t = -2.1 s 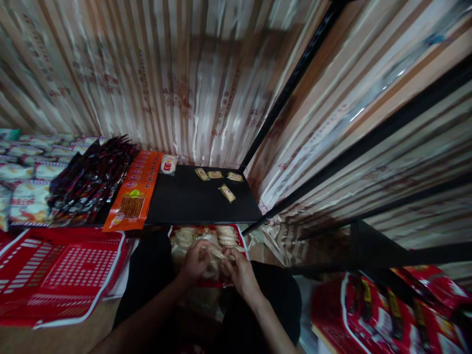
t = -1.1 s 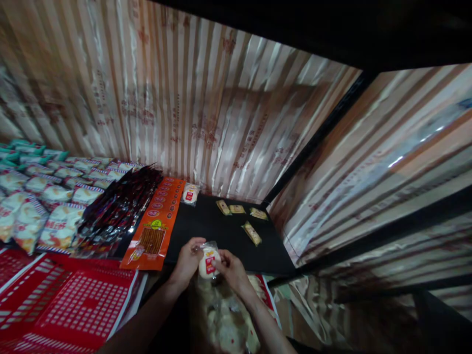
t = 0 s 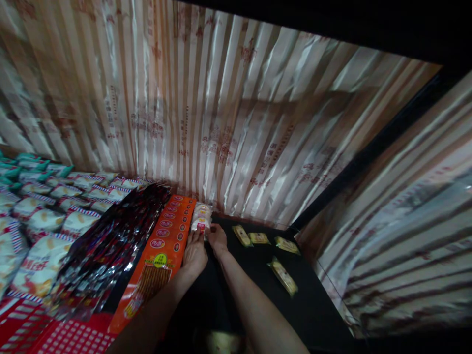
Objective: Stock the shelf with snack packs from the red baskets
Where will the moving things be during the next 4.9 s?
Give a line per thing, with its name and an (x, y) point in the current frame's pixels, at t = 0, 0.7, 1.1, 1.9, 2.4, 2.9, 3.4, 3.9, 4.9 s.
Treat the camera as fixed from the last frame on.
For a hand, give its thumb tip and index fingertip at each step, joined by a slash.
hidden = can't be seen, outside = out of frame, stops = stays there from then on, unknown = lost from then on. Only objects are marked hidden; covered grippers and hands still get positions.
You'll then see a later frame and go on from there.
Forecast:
round white rice cracker pack with red label: hidden hidden hidden hidden outside outside (226, 320) (206, 248) (201, 235)
left hand: (199, 248)/(203, 233) (210, 254)/(213, 244) (235, 313)/(242, 296) outside outside outside/(240, 349) (220, 309)/(222, 292) (203, 271)/(207, 248) (202, 264)/(207, 243)
right hand: (207, 229)/(208, 227) (215, 243)/(214, 237) (241, 293)/(231, 283) outside outside outside (231, 315)/(229, 309) (210, 247)/(211, 247) (211, 245)/(214, 239)

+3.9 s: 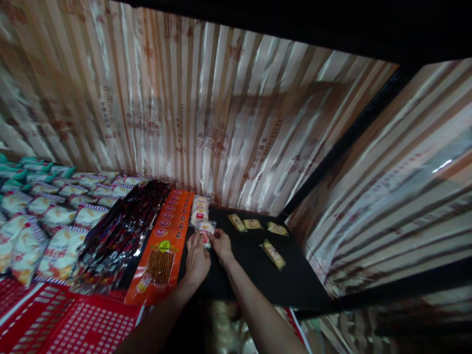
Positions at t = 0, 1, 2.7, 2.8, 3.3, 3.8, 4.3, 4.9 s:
round white rice cracker pack with red label: (205, 234) (200, 224) (199, 226) (199, 226) (199, 226) (199, 226) hidden hidden
round white rice cracker pack with red label: hidden hidden (261, 353) (257, 344) (229, 311) (207, 257) (199, 237) (199, 236)
right hand: (209, 233)/(209, 234) (210, 231)/(212, 227) outside outside (246, 316)/(246, 300) (214, 257)/(215, 259) (207, 236)/(207, 236) (212, 249)/(212, 245)

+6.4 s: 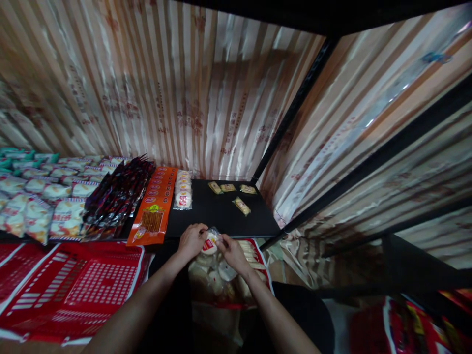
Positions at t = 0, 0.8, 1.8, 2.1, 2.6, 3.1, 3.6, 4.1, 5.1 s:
round white rice cracker pack with red label: (210, 242) (187, 215) (183, 205) (183, 206) (183, 206) (183, 206) (183, 206) (183, 206) hidden
round white rice cracker pack with red label: hidden hidden hidden hidden hidden (208, 264) (215, 251) (202, 234) (184, 211)
right hand: (217, 242)/(216, 243) (192, 215)/(195, 214) (191, 205)/(192, 202) (200, 215)/(196, 211) (212, 252)/(202, 247) (212, 261)/(206, 257) (222, 245)/(220, 241) (207, 233)/(208, 232) (189, 214)/(190, 213)

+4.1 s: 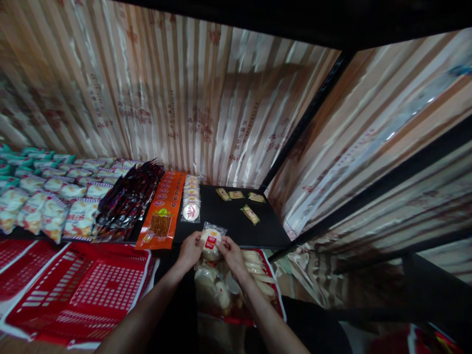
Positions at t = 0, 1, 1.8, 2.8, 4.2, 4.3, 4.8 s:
round white rice cracker pack with red label: (211, 242) (192, 217) (191, 214) stops
left hand: (202, 241)/(206, 238) (189, 227)/(192, 219) (191, 223)/(192, 216) (190, 219)/(192, 212) (227, 293)/(234, 290) (227, 298)/(231, 292) (229, 304)/(228, 282)
right hand: (216, 241)/(217, 240) (198, 220)/(198, 220) (201, 213)/(202, 209) (190, 179)/(190, 179) (243, 280)/(239, 270) (243, 281)/(239, 277) (239, 283)/(239, 270)

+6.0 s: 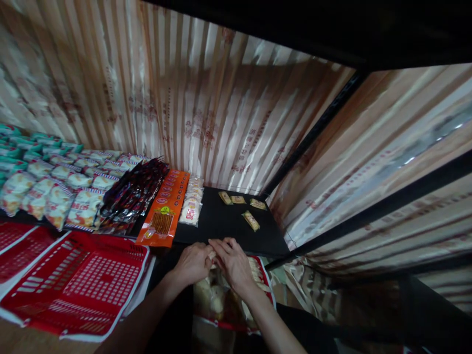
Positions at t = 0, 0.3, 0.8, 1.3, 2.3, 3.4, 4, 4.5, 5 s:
round white rice cracker pack with red label: (214, 257) (209, 241) (192, 223) (191, 220) (190, 221) (190, 221) (190, 221) hidden hidden
round white rice cracker pack with red label: hidden hidden hidden hidden hidden (228, 275) (206, 251) (189, 230) (189, 226)
left hand: (207, 259)/(214, 255) (197, 236)/(200, 226) (188, 237)/(191, 225) (191, 236)/(193, 225) (199, 246)/(204, 240) (229, 287)/(224, 259) (202, 244)/(202, 238) (183, 237)/(188, 226) (187, 235)/(190, 228)
right hand: (217, 257)/(209, 241) (214, 239)/(212, 233) (197, 222)/(197, 221) (197, 222)/(198, 222) (214, 254)/(211, 254) (232, 260)/(235, 265) (212, 250)/(212, 248) (195, 230)/(197, 232) (194, 230)/(198, 227)

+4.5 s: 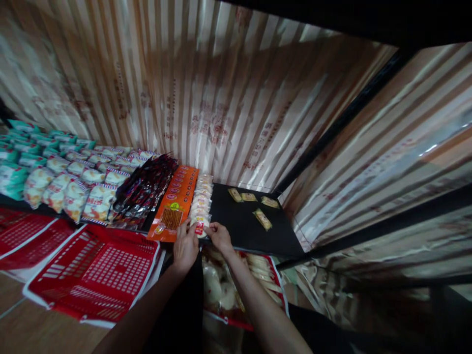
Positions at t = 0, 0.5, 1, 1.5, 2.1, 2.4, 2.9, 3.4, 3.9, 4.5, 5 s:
round white rice cracker pack with red label: hidden hidden hidden hidden hidden (228, 274) (227, 263) (214, 246) (199, 228) (200, 222) (199, 220)
left hand: (194, 234)/(198, 224) (197, 233)/(200, 226) (197, 230)/(201, 223) (198, 232)/(201, 221) (219, 288)/(220, 282) (219, 264)/(221, 258) (220, 262)/(218, 250) (208, 250)/(206, 236) (193, 236)/(196, 226) (196, 225)/(197, 221) (194, 224)/(194, 220)
right hand: (205, 227)/(207, 230) (204, 227)/(207, 225) (205, 224)/(206, 221) (214, 233)/(214, 229) (222, 289)/(220, 291) (239, 282)/(236, 284) (245, 283)/(240, 274) (218, 248)/(221, 243) (204, 230)/(206, 225) (205, 225)/(207, 218) (205, 225)/(207, 217)

